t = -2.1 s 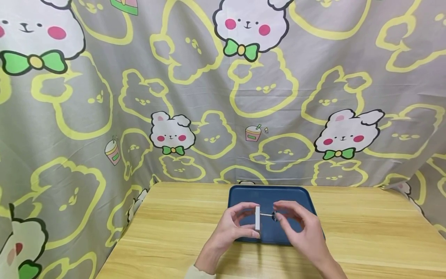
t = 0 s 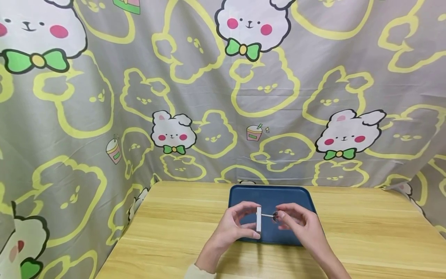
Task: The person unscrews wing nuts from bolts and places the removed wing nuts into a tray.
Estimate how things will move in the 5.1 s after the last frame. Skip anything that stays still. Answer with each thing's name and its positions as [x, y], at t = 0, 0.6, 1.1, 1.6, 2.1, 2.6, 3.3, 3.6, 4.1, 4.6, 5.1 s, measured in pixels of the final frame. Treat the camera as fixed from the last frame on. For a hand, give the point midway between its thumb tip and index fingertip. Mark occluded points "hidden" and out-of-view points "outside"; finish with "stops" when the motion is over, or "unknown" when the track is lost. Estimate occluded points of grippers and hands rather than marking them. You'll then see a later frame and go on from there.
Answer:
right hand: [278, 212] [275, 220] [274, 222] [271, 218] [278, 213] [276, 220] [274, 221] [274, 222] [277, 212] [278, 218] [277, 221]

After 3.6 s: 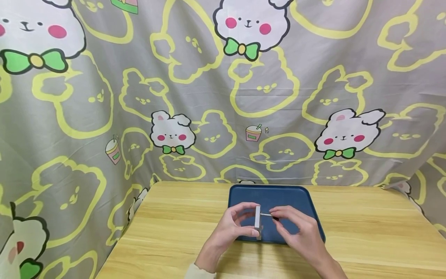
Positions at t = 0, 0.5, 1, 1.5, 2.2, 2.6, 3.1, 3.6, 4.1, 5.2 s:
gray metal plate with bolt: [258, 220] [257, 219] [260, 222] [260, 223] [257, 220] [263, 228] [274, 248] [282, 261] [274, 263] [267, 266]
black wing nut: [275, 218] [275, 214] [277, 220] [277, 221] [281, 214] [285, 214] [286, 218] [286, 217] [281, 215] hidden
left hand: [261, 220] [260, 220] [263, 224] [263, 225] [259, 216] [266, 230] [279, 249] [284, 263] [275, 266] [266, 272]
right hand: [273, 222] [276, 212] [277, 218] [276, 220] [278, 219] [283, 218] [284, 222] [286, 221] [279, 220] [264, 223]

